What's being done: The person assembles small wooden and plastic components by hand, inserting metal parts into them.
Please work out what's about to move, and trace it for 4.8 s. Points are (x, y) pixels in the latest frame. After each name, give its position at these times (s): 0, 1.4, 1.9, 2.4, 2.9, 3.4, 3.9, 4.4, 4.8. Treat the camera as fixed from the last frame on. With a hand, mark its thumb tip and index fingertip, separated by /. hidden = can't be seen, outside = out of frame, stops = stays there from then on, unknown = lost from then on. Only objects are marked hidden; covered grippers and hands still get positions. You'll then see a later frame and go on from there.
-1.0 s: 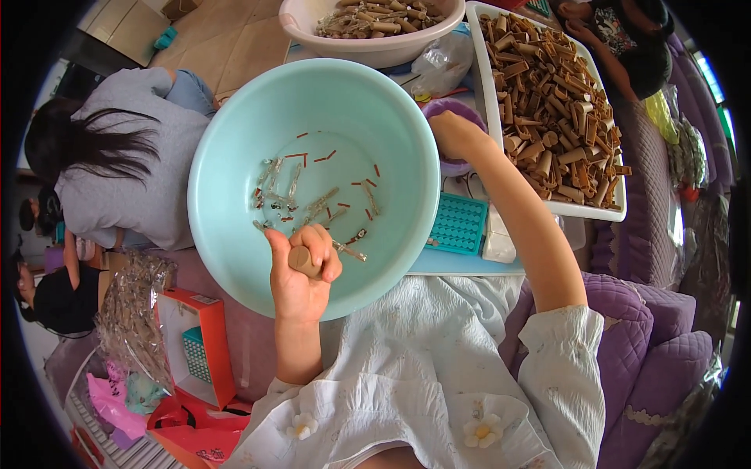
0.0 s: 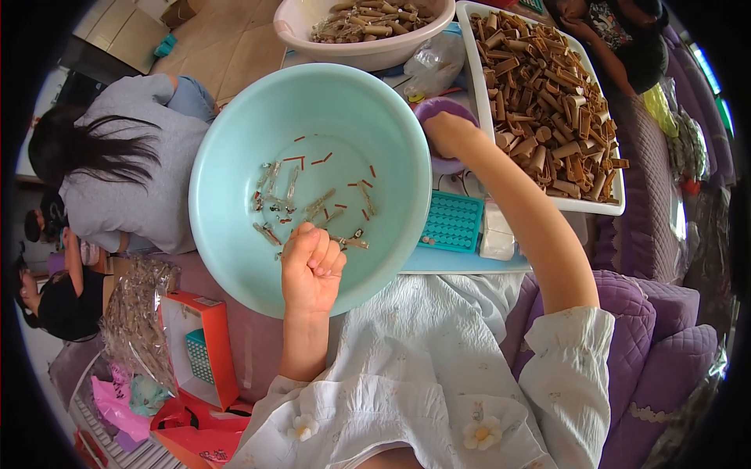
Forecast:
brown wooden cylinder: hidden hidden (326, 237) (337, 228) (347, 228) (347, 228) (336, 227) (326, 246) (330, 241)
small white plastic strip: hidden (456, 123) (465, 117) (422, 184) (369, 234) (369, 230) (356, 227) (346, 252) (343, 248)
left hand: (312, 227)/(303, 255) (318, 228)/(311, 255) (301, 224)/(333, 218) (337, 238)/(348, 211) (344, 240)/(363, 213) (347, 242)/(359, 208) (374, 248)/(347, 199) (364, 259)/(333, 217) (355, 248)/(335, 217)
right hand: (443, 141)/(436, 138) (465, 124)/(455, 115) (473, 119)/(466, 109) (429, 172)/(436, 150) (378, 229)/(397, 201) (377, 224)/(398, 195) (387, 198)/(398, 185) (444, 114)/(454, 114) (447, 105)/(456, 107)

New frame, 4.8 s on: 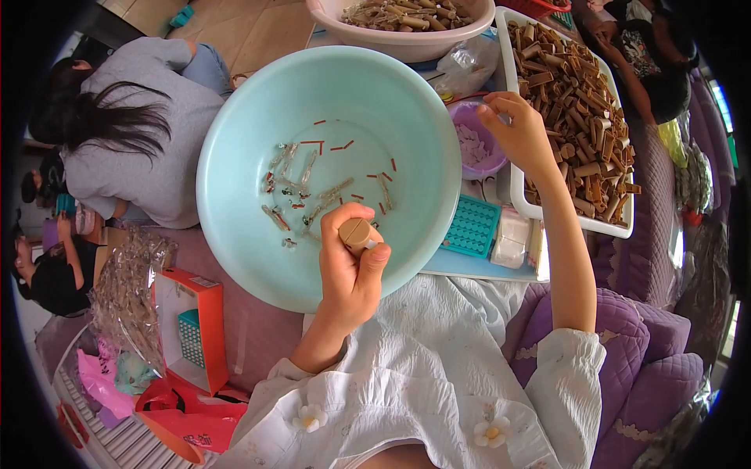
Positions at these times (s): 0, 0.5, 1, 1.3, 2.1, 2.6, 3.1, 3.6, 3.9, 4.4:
brown wooden cylinder: (357, 234) (357, 234) (364, 233) (364, 234) (417, 276) (420, 310) (369, 44) hidden hidden hidden
left hand: (384, 246)/(364, 210) (383, 241)/(366, 214) (392, 241)/(374, 216) (392, 239)/(374, 217) (436, 300)/(417, 253) (433, 318)/(380, 309) (335, 202)/(316, 190) (273, 175)/(275, 170) (283, 136)/(272, 134) (293, 126)/(295, 117)
right hand: (480, 109)/(487, 113) (487, 96)/(484, 110) (487, 105)/(481, 107) (486, 112)/(478, 108) (418, 285)/(422, 255) (426, 309)/(431, 286) (400, 62)/(395, 43) (572, 118)/(566, 96) (618, 176)/(614, 165) (607, 147)/(604, 136)

